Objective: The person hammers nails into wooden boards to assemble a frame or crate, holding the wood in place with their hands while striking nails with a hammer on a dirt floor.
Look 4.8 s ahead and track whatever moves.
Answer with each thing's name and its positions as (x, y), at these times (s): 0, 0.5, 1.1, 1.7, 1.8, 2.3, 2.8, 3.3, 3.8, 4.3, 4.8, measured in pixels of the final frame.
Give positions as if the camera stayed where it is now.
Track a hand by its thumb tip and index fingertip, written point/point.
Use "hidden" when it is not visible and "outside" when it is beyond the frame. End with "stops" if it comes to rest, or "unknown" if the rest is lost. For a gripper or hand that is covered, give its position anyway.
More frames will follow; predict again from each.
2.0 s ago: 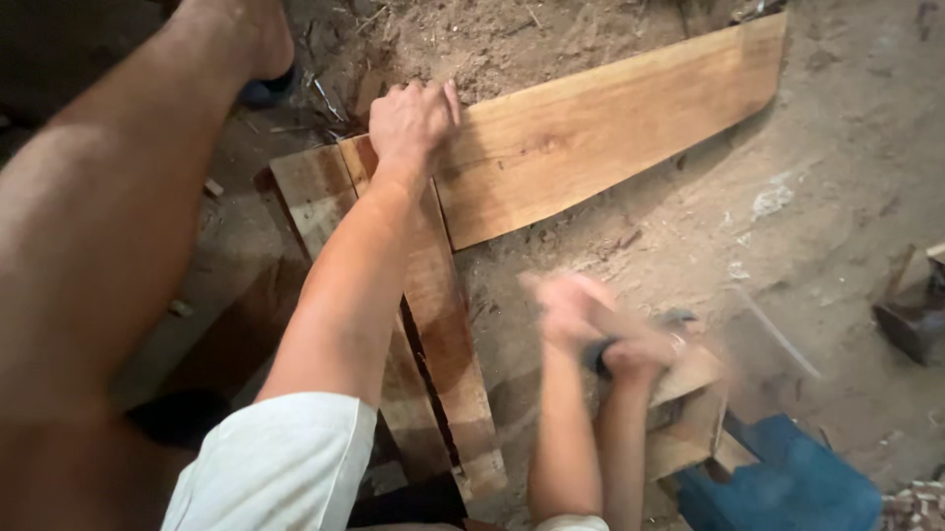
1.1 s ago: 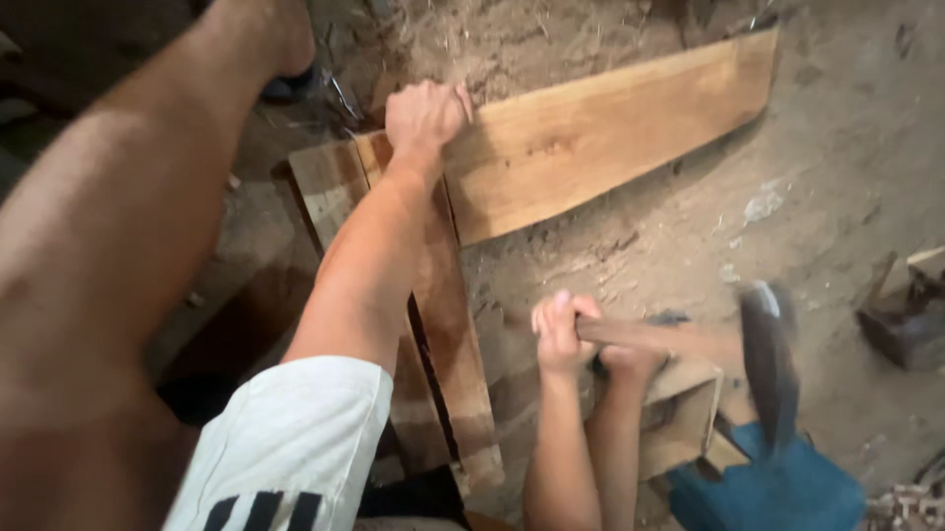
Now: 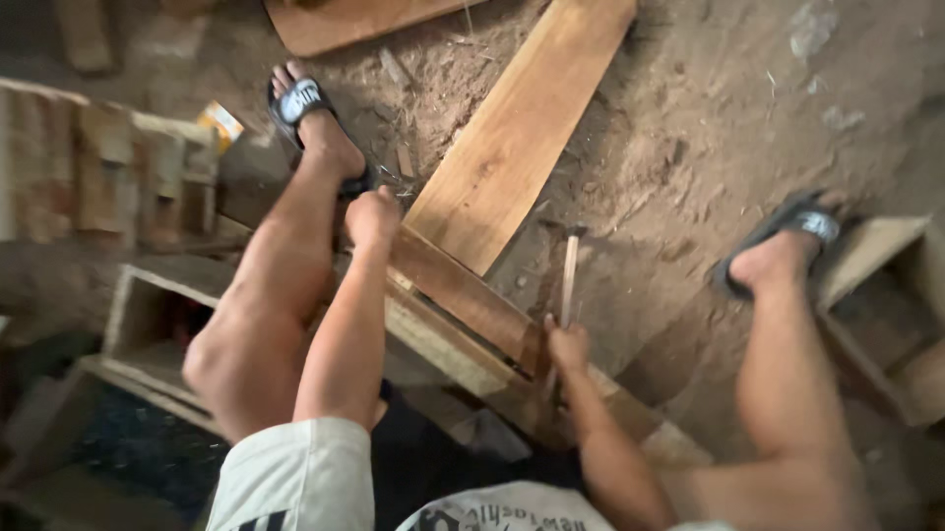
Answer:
wooden-handled hammer: (567, 295) (575, 278) (574, 270) (561, 270) (561, 271) (562, 270) (568, 273) (497, 249) (515, 243) (515, 252) (571, 237)
left hand: (387, 188)/(382, 206) (371, 228)/(377, 211) (102, 300)/(111, 297) (332, 246)/(344, 249) (355, 219)/(363, 229) (448, 197)/(445, 194) (448, 200)/(448, 191) (452, 196)/(460, 189) (452, 200)/(461, 186) (431, 195)/(425, 193) (429, 188)/(423, 205)
right hand: (548, 315)/(558, 324) (564, 312)/(580, 296) (556, 298)/(571, 288) (558, 310)/(573, 289) (555, 313)/(573, 288) (551, 317)/(569, 296) (564, 306)/(574, 300) (509, 289)/(514, 302) (516, 283)/(525, 284) (524, 291)/(523, 307) (549, 300)/(536, 301)

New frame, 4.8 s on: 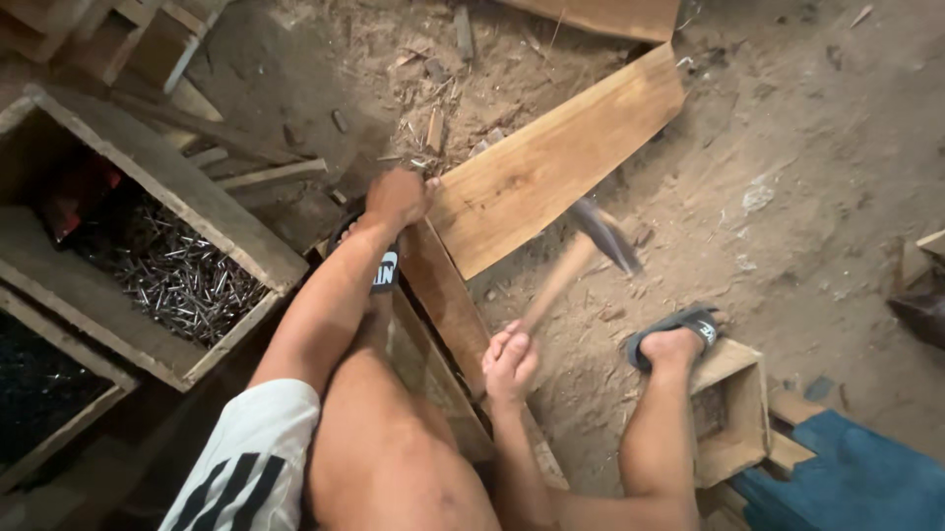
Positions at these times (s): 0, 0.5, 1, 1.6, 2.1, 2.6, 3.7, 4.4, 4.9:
wooden-handled hammer: (554, 288) (521, 301) (482, 280) (525, 271) (521, 273) (533, 271) (534, 332) (519, 332) (503, 326)
left hand: (437, 184)/(417, 194) (434, 180)/(416, 194) (437, 179)/(422, 186) (445, 186)/(429, 199) (433, 192)/(427, 199) (437, 190)/(430, 193) (496, 197)/(492, 177) (456, 155)/(465, 139) (425, 219)/(434, 227)
right hand: (514, 337)/(499, 333) (481, 324)/(479, 330) (496, 334)/(495, 341) (521, 310)/(516, 326) (505, 320)/(504, 335) (517, 312)/(524, 326) (517, 347)/(507, 361) (496, 346)/(491, 361) (482, 338)/(473, 351)

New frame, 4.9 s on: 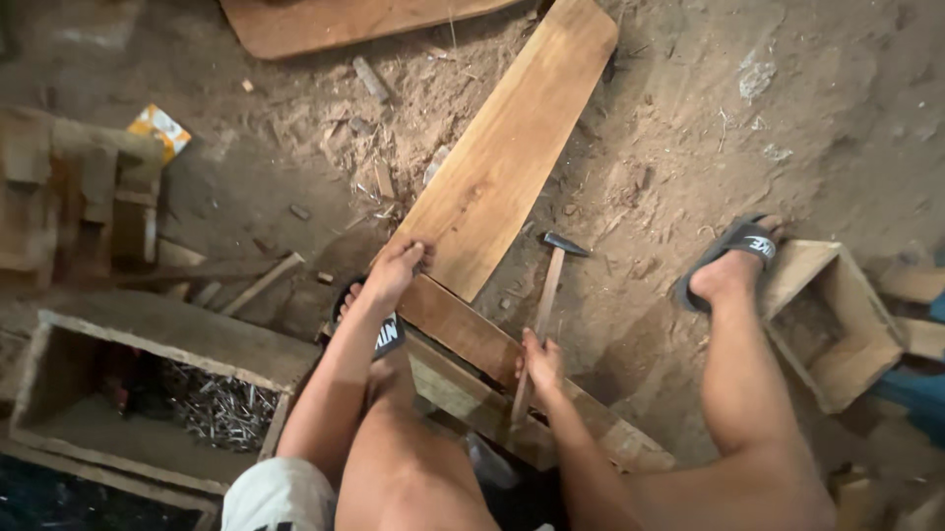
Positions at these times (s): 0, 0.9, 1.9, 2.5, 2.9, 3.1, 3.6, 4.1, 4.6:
wooden-handled hammer: (543, 310) (556, 296) (509, 258) (658, 252) (562, 249) (829, 320) (739, 206) (518, 274) (507, 251)
left hand: (420, 244)/(432, 247) (479, 192)/(477, 190) (423, 213)/(413, 220) (430, 218)/(415, 229) (424, 219)/(415, 227) (418, 203)/(419, 214) (414, 213)/(416, 221) (410, 215)/(411, 222) (383, 223)/(379, 205)
right hand: (527, 329)/(526, 344) (535, 327)/(535, 341) (515, 305)/(525, 308) (563, 305)/(556, 312) (557, 323)/(563, 326) (612, 296)/(599, 291) (571, 310)/(567, 318) (513, 314)/(524, 314) (518, 296)/(529, 301)

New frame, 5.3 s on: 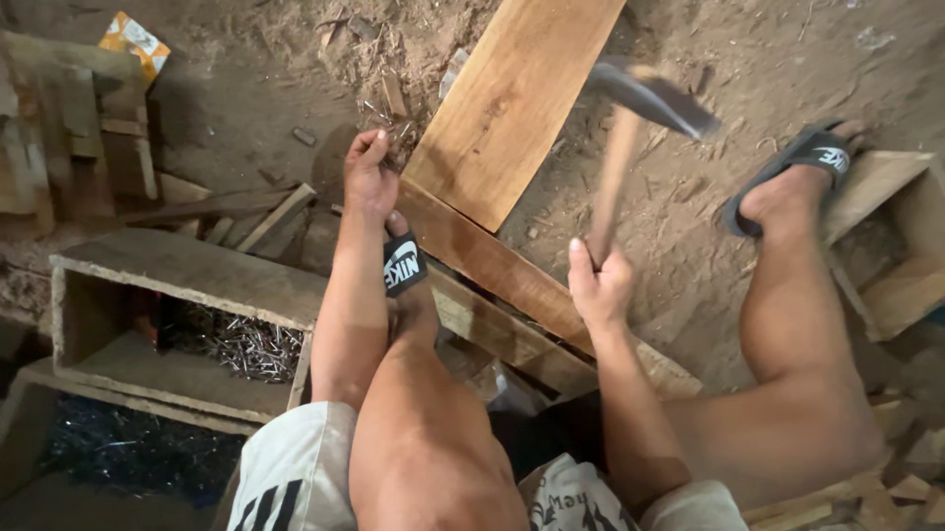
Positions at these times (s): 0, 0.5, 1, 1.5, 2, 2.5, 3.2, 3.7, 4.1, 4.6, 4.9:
wooden-handled hammer: (614, 184) (510, 243) (571, 219) (573, 231) (580, 225) (530, 197) (552, 194) (610, 191) (528, 228) (752, 290) (558, 189)
left hand: (379, 135)/(377, 136) (377, 141)/(385, 144) (403, 155)/(401, 148) (415, 149)/(413, 146) (473, 133)/(475, 123) (475, 139)/(482, 127) (426, 152)/(423, 156) (418, 166)/(415, 162) (424, 163)/(402, 147) (399, 139)/(409, 131) (410, 142)/(422, 142)
right hand: (569, 249)/(578, 262) (517, 283)/(531, 291) (549, 255)/(553, 268) (551, 258)/(553, 267) (557, 254)/(561, 262) (528, 251)/(544, 255) (547, 250)/(554, 258) (558, 255)/(561, 263) (530, 269)/(549, 251) (570, 257)/(572, 251) (561, 247)/(567, 260)

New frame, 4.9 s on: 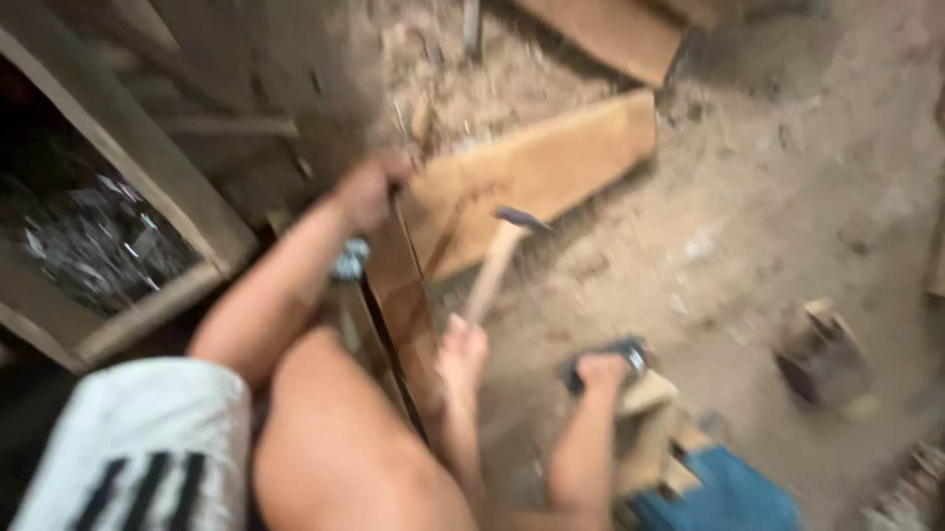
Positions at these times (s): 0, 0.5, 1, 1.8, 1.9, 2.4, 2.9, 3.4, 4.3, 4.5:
wooden-handled hammer: (489, 277) (466, 276) (463, 291) (438, 281) (446, 279) (439, 282) (438, 289) (462, 297) (565, 335) (581, 481)
left hand: (407, 162)/(418, 169) (428, 183)/(430, 182) (419, 190)/(429, 182) (438, 203)/(439, 195) (435, 203)/(441, 195) (429, 204)/(441, 201) (431, 205)/(444, 204) (387, 92)/(399, 95) (382, 183)/(390, 172) (385, 178)/(394, 177)
right hand: (465, 323)/(461, 337) (444, 316)/(451, 319) (440, 323)/(443, 327) (419, 313)/(422, 322) (422, 315)/(425, 328) (416, 324)/(421, 342) (417, 324)/(422, 342) (421, 328)/(418, 338) (471, 344)/(446, 358) (493, 361)/(468, 362)

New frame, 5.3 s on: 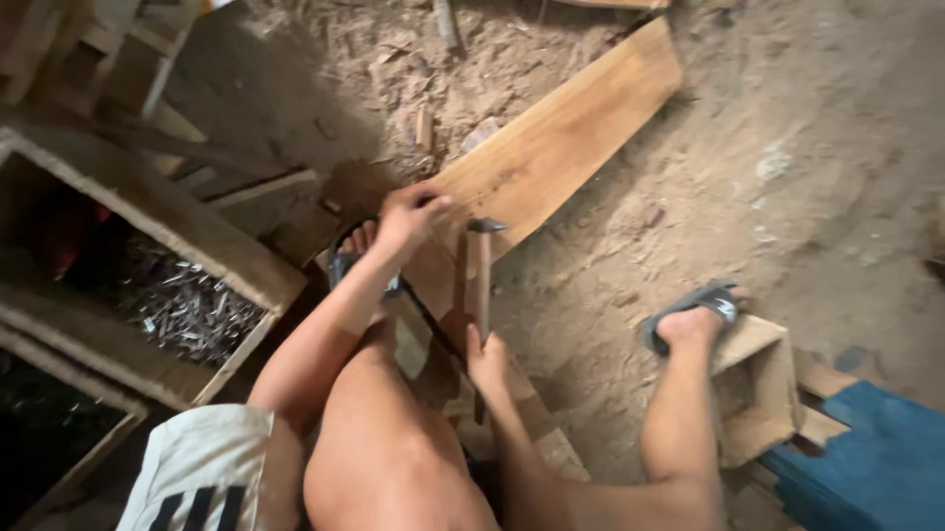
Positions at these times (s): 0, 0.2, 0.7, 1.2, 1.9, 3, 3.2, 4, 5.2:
wooden-handled hammer: (481, 295) (490, 297) (495, 301) (500, 284) (535, 300) (497, 262) (658, 415) (482, 288) (561, 253)
left hand: (446, 190)/(444, 190) (463, 197)/(460, 193) (451, 219)/(454, 209) (455, 214)/(467, 210) (436, 192)/(440, 188) (409, 176)/(410, 176) (411, 174)/(417, 173) (420, 178)/(425, 181) (519, 163)/(526, 157)
right hand: (472, 324)/(476, 338) (481, 326)/(479, 348) (487, 325)/(483, 345) (482, 323)/(490, 341) (489, 329)/(489, 344) (484, 309)/(484, 329) (545, 337)/(545, 330) (466, 316)/(474, 325) (524, 300)/(520, 316)

